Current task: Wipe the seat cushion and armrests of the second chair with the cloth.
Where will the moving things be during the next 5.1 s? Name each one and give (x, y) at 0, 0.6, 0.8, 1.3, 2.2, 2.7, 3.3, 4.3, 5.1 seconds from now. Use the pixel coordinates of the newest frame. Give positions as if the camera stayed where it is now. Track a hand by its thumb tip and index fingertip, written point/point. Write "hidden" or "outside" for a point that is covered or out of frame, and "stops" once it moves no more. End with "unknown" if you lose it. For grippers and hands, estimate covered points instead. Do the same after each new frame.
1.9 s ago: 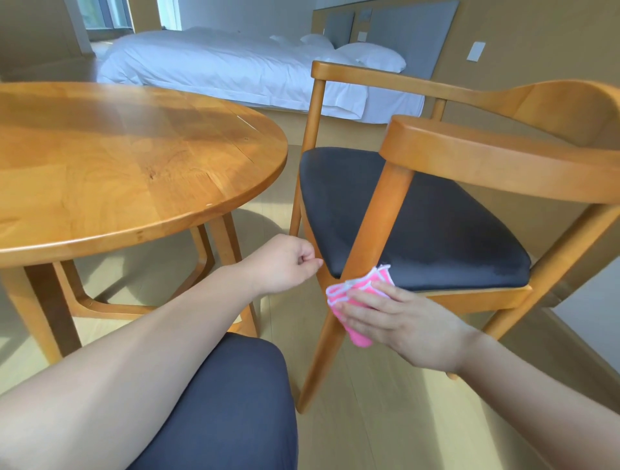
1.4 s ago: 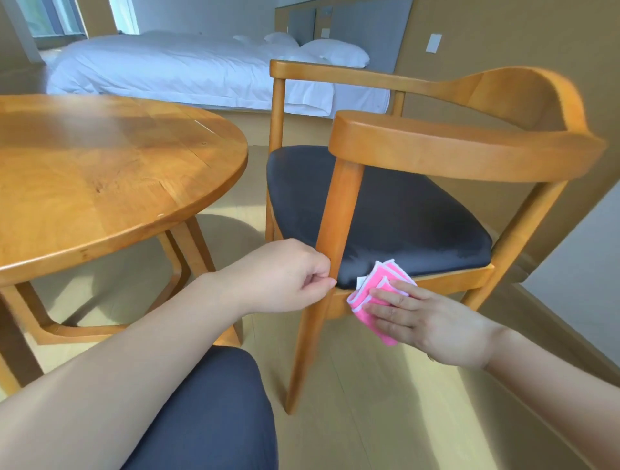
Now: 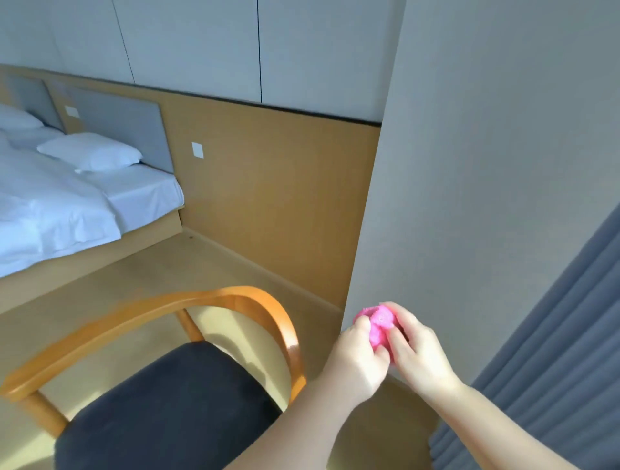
pink cloth with white trim: (379, 326) (111, 7) outside hidden hidden hidden hidden hidden hidden
left hand: (377, 342)/(379, 325) (139, 3)/(109, 22) outside unknown
right hand: (391, 328)/(370, 315) outside outside unknown

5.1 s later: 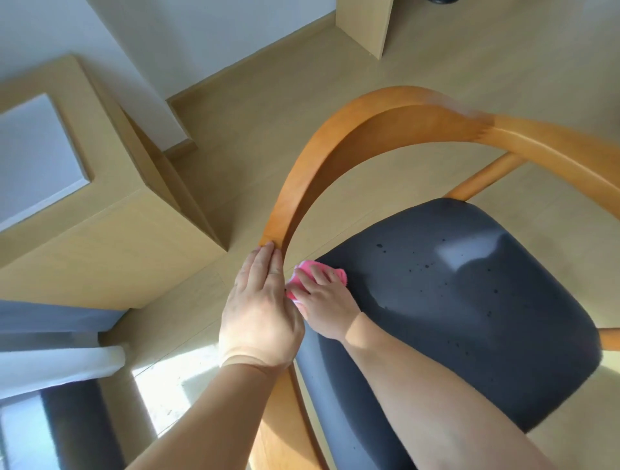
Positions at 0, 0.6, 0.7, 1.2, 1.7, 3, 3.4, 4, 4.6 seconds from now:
pink cloth with white trim: (316, 273) (375, 230) (379, 228) (323, 279) (323, 337) (381, 361) (370, 400) (341, 403) (477, 313)
left hand: (282, 291)/(275, 252) (282, 294)/(277, 249) (281, 292)/(276, 247) (276, 290)/(270, 247) (284, 293)/(292, 256) (302, 315)/(304, 325) (309, 356)/(310, 362) (313, 360)/(308, 367) (318, 365)/(310, 374)
right hand: (301, 302)/(296, 287) (358, 241)/(353, 234) (363, 237)/(360, 229) (312, 306)/(304, 284) (326, 366)/(308, 344) (368, 395)/(364, 360) (371, 437)/(346, 406) (349, 441)/(322, 419) (466, 330)/(456, 307)

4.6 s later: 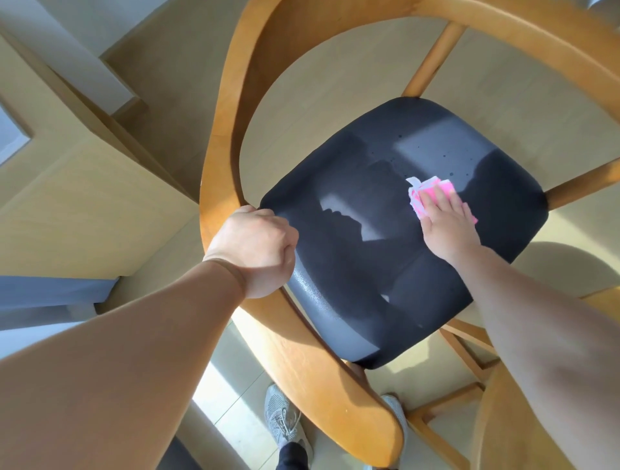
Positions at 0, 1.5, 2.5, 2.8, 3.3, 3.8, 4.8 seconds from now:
pink cloth with white trim: (436, 198) (394, 302) (512, 178) (425, 193) (399, 197) (451, 144) (358, 153)
left hand: (282, 241)/(279, 254) (309, 244)/(314, 249) (358, 202)/(364, 211) (349, 193)/(356, 204) (343, 188)/(347, 199) (340, 188)/(343, 199) (295, 183)/(308, 187)
right hand: (428, 216)/(418, 198) (384, 320)/(391, 296) (495, 184)/(508, 172) (413, 213)/(406, 195) (393, 209)/(388, 199) (444, 155)/(439, 144) (354, 168)/(348, 157)

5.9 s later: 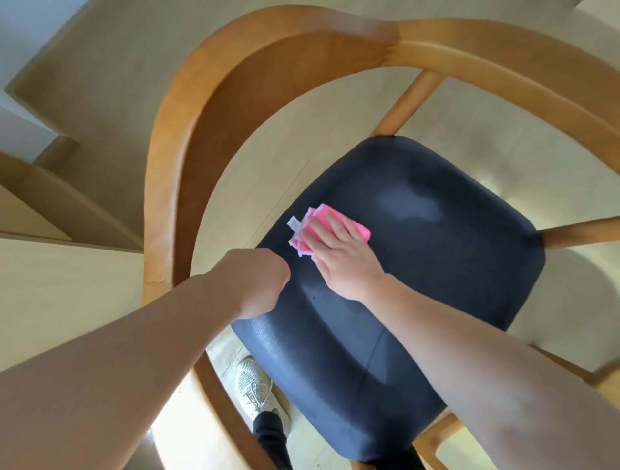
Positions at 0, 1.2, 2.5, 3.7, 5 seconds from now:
pink cloth with white trim: (326, 230) (366, 334) hidden outside outside
left hand: (252, 279)/(264, 292) (268, 322)/(283, 319) unknown
right hand: (316, 255)/(308, 234) (368, 361)/(350, 337) unknown

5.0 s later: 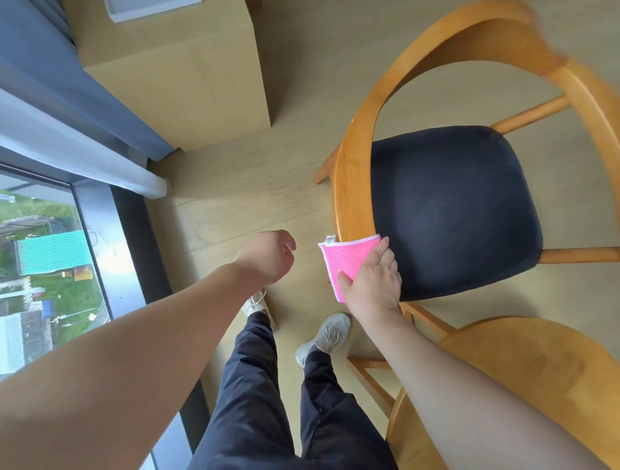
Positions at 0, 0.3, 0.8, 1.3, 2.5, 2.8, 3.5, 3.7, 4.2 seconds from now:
pink cloth with white trim: (351, 264) (347, 239) (340, 208) (339, 201) (372, 87) (371, 92) (393, 78) (428, 47) (470, 24)
left hand: (283, 249)/(295, 246) (271, 232)/(285, 231) (260, 191)/(272, 193) (273, 156)/(285, 157) (309, 64)/(318, 70) (316, 83)/(327, 87) (341, 61)/(352, 64) (352, 50)/(362, 55) outside/(410, 3)
right hand: (341, 270)/(391, 237) (336, 242)/(387, 212) (326, 207)/(380, 183) (322, 206)/(379, 183) (388, 87)/(410, 49) (381, 113)/(344, 87) (411, 73)/(396, 60) (446, 51)/(437, 25) (477, 49)/outside

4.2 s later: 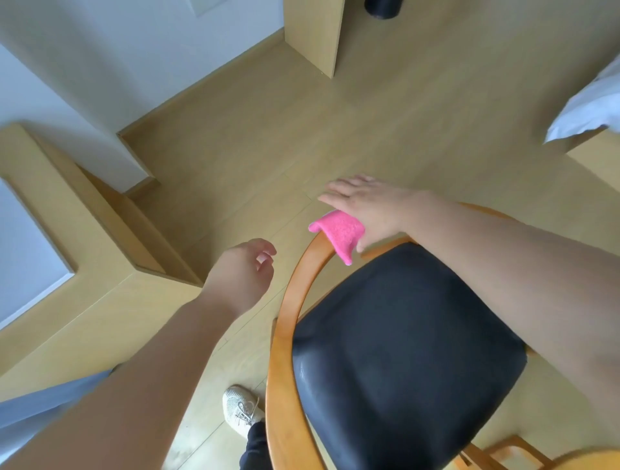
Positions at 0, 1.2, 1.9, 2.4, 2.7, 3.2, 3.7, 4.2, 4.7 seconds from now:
pink cloth with white trim: (341, 233) (430, 216) (498, 242) (561, 293) (576, 306) (586, 323) (602, 359) (580, 374) (501, 412)
left hand: (262, 256)/(274, 250) (377, 229)/(385, 228) (440, 266)/(447, 266) (499, 305)/(507, 307) (516, 316)/(523, 317) (524, 329)/(530, 330) (538, 337)/(544, 340) (572, 349)/(563, 309) (469, 387)/(474, 399)
right hand: (358, 253)/(321, 197) (425, 221)/(434, 209) (485, 250)/(510, 218) (547, 301)/(589, 271) (562, 314)/(607, 286) (574, 329)/outside (597, 372)/outside (588, 359)/(582, 362) (533, 414)/(522, 403)

